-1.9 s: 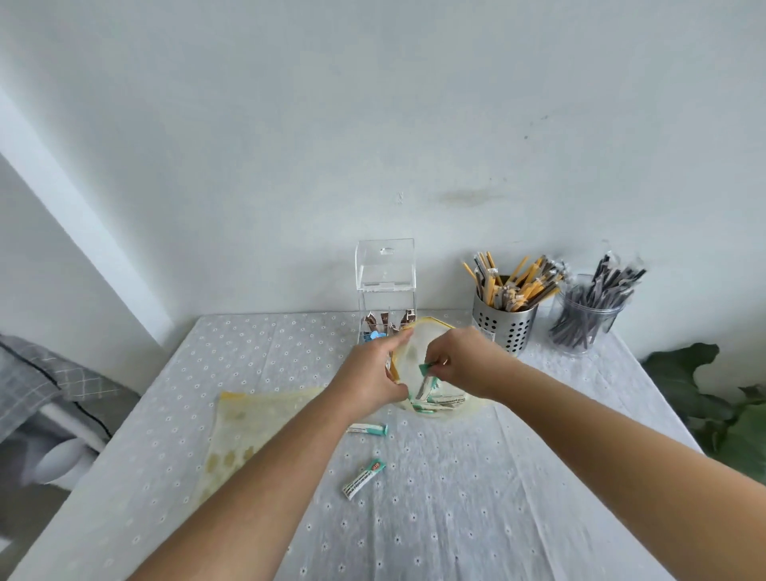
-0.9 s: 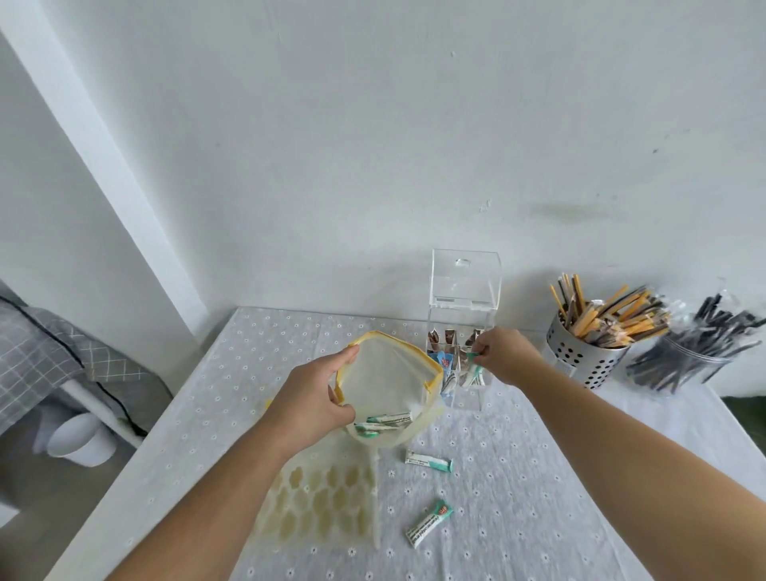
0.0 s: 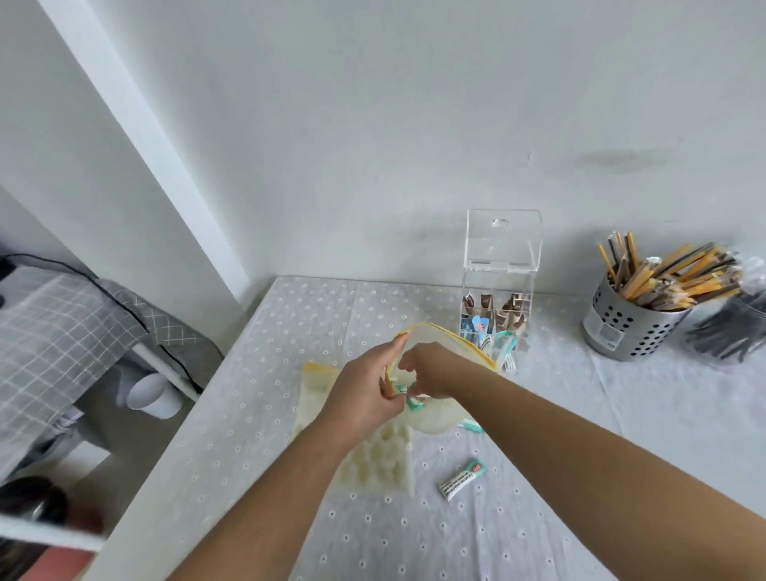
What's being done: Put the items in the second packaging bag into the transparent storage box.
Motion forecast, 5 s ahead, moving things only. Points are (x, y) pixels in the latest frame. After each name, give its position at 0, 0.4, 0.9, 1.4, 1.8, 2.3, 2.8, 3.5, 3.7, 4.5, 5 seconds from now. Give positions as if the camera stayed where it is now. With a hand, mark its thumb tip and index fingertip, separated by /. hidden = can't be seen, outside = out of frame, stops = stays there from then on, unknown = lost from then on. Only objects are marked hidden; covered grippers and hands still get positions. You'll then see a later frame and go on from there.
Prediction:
yellow zip bag: (439, 379) (429, 382) (422, 358) (435, 346) (435, 347) (439, 349) (450, 377) (452, 375) (452, 372) (446, 356) (447, 356)
bunch of green and white sachets: hidden hidden (401, 374) (516, 288) (512, 336) hidden hidden hidden hidden hidden hidden
bunch of green and white sachets: hidden hidden hidden hidden hidden hidden hidden hidden (426, 387) (471, 319) (521, 322)
left hand: (400, 393)/(412, 331) (391, 397)/(407, 333) (388, 373)/(393, 311) (401, 354)/(401, 297) (402, 356)/(404, 300) (407, 359)/(406, 300) (410, 393)/(420, 328) (409, 394)/(424, 330) (411, 389)/(420, 326) (415, 370)/(412, 307) (416, 370)/(413, 310)
right hand: (406, 393)/(401, 362) (398, 385)/(398, 385) (395, 358)/(389, 357) (521, 270)/(521, 275) (514, 318)/(512, 317) (484, 311)/(477, 305) (425, 387)/(415, 362) (429, 388)/(434, 389) (423, 385)/(420, 377) (470, 300)/(468, 295) (520, 303)/(518, 302)

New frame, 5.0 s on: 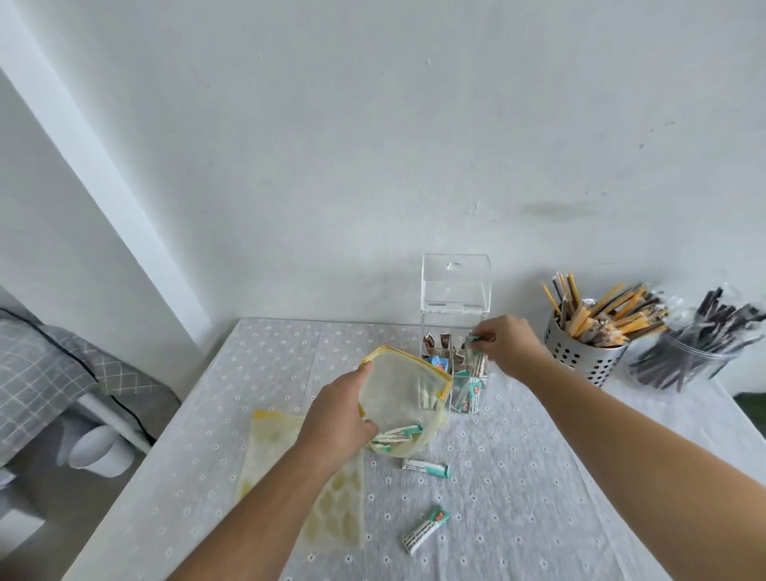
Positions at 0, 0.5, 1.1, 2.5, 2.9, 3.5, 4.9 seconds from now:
yellow zip bag: (403, 400) (403, 399) (401, 410) (406, 425) (406, 413) (404, 408) (408, 406)
bunch of green and white sachets: (475, 362) (475, 387) hidden hidden hidden hidden hidden
bunch of green and white sachets: hidden hidden hidden (382, 434) (389, 425) (469, 344) (467, 380)
left hand: (372, 417)/(370, 354) (371, 416)/(370, 354) (377, 435)/(374, 365) (371, 445)/(380, 378) (373, 431)/(374, 363) (373, 425)/(369, 360) (377, 423)/(376, 360)
right hand: (474, 344)/(473, 342) (467, 352)/(463, 347) (394, 424)/(383, 406) (384, 427)/(385, 426) (387, 416)/(383, 411) (473, 334)/(469, 330) (475, 351)/(458, 359)

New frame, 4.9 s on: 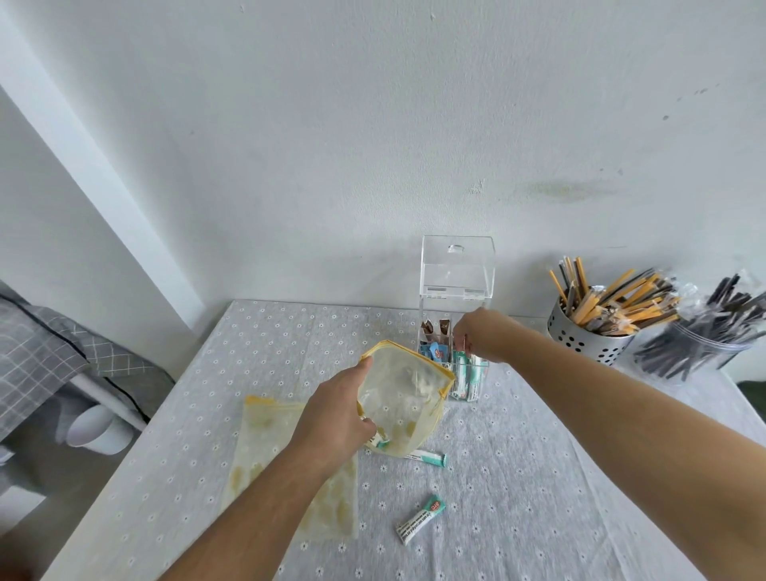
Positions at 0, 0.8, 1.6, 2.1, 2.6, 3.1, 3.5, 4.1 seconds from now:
yellow zip bag: (405, 397) (406, 397) (403, 424) (404, 425) (407, 407) (404, 401) stops
bunch of green and white sachets: hidden hidden hidden (376, 422) (379, 410) (477, 323) (472, 355) (471, 364)
left hand: (372, 414)/(371, 348) (372, 412)/(372, 344) (358, 446)/(376, 373) (364, 446)/(383, 374) (368, 428)/(372, 356) (370, 421)/(371, 351) stops
right hand: (476, 339)/(458, 346) (459, 340)/(449, 333) (367, 445)/(389, 437) (379, 420)/(381, 422) (390, 395)/(375, 400) (488, 308)/(472, 313) (485, 330)/(462, 344) (473, 342)/(456, 347)

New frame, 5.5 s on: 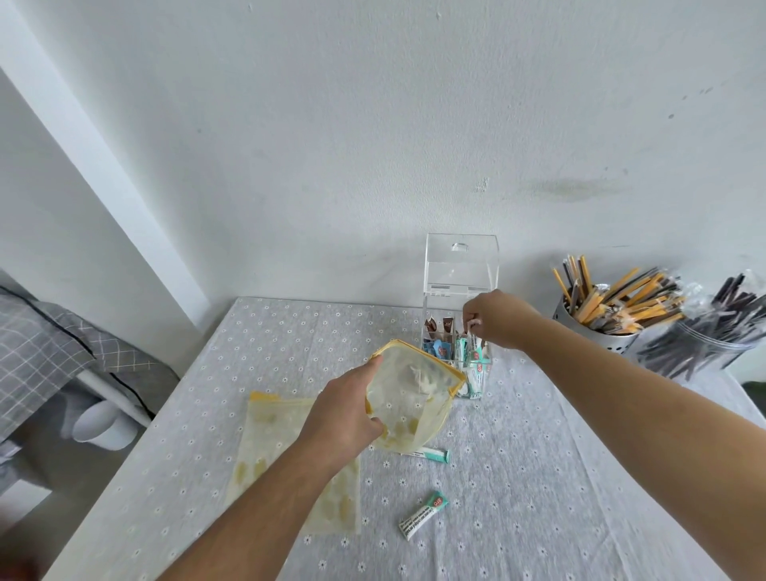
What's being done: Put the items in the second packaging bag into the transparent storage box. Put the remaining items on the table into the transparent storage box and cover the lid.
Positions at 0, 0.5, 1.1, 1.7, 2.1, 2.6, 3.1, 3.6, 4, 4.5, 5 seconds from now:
yellow zip bag: (413, 395) (415, 392) (401, 383) (302, 434) (276, 453) (276, 464) (278, 464) (283, 452) stops
green and white sachet: (427, 454) (427, 454) (427, 454) (427, 454) (427, 454) (427, 454) (427, 454) (427, 454) (428, 456) (472, 416) (485, 335)
green and white sachet: (424, 515) (424, 515) (424, 515) (424, 515) (424, 515) (424, 515) (424, 515) (424, 515) (428, 515) (409, 441) (430, 354)
left hand: (376, 414)/(384, 346) (378, 409)/(382, 342) (356, 393)/(360, 331) (281, 416)/(287, 421) (245, 435)/(243, 438) (279, 467)/(273, 427) (276, 477)/(274, 431) (391, 494)/(387, 459) (419, 517)/(413, 504) (406, 446)/(408, 439) (426, 355)/(430, 344)
right hand: (477, 324)/(468, 324) (491, 343)/(485, 352) (458, 392)/(438, 341) (366, 386)/(361, 393) (344, 418)/(345, 417) (287, 459)/(303, 421) (294, 478)/(313, 426) (432, 448)/(431, 434) (440, 454)/(441, 449) (476, 415)/(473, 410) (487, 337)/(481, 336)

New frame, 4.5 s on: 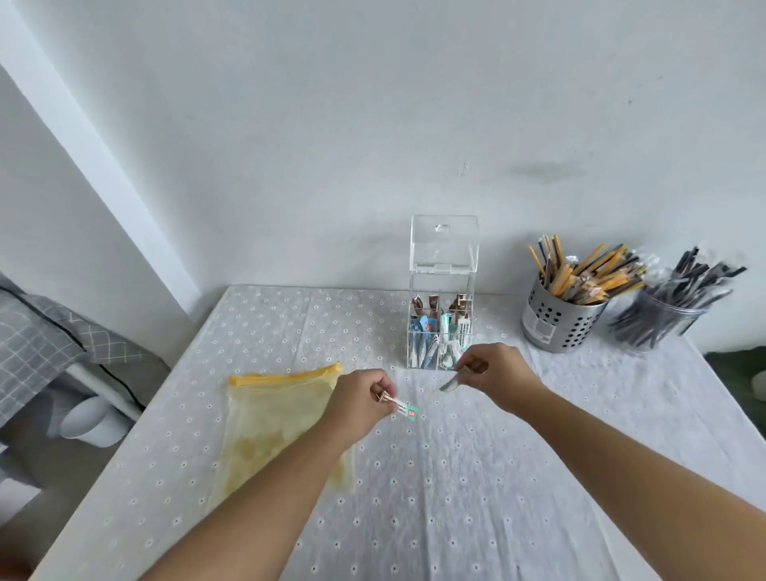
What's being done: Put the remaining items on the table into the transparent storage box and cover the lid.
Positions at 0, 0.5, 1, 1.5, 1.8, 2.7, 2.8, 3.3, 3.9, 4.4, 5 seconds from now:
transparent lidded storage box: (439, 319) (439, 319) (439, 319) (439, 319) (439, 319) (441, 316) (440, 316) (441, 318) (441, 317) (439, 307) (439, 279)
green and white sachet: (456, 380) (467, 308) hidden hidden hidden hidden hidden hidden hidden hidden hidden
green and white sachet: (399, 404) (416, 324) (427, 316) (456, 313) (460, 321) hidden hidden hidden hidden hidden hidden
left hand: (396, 409)/(397, 401) (412, 325)/(415, 315) (422, 315)/(427, 304) (452, 309)/(456, 300) (453, 323)/(455, 313) (410, 222)/(407, 225) (411, 221)/(409, 226) (415, 275)/(410, 282) (414, 321)/(405, 299) (422, 309)/(426, 288) (423, 276)/(426, 257)
right hand: (459, 379)/(456, 374) (468, 310)/(463, 309) (469, 325)/(455, 327) (467, 332)/(468, 329) (467, 331)/(469, 328) (483, 225)/(478, 235) (486, 225)/(476, 236) (479, 280)/(486, 285) (474, 314)/(483, 299) (464, 313)/(464, 295) (461, 281)/(461, 266)

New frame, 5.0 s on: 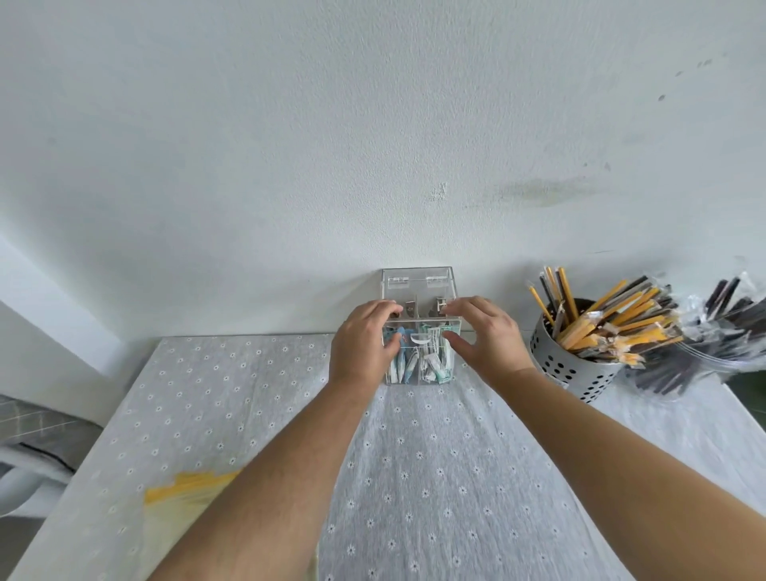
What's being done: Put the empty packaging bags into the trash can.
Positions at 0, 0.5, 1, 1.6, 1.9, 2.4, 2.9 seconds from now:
yellow zip bag: (191, 527) (191, 527) outside outside outside hidden outside
yellow zip bag: (197, 522) (197, 522) outside outside outside hidden outside
left hand: (398, 332)/(400, 307) (327, 398)/(327, 350) outside/(162, 566) outside/(209, 536) outside unknown
right hand: (447, 335)/(446, 315) (387, 393)/(387, 368) (297, 559)/(326, 517) (339, 554)/(346, 544) outside unknown

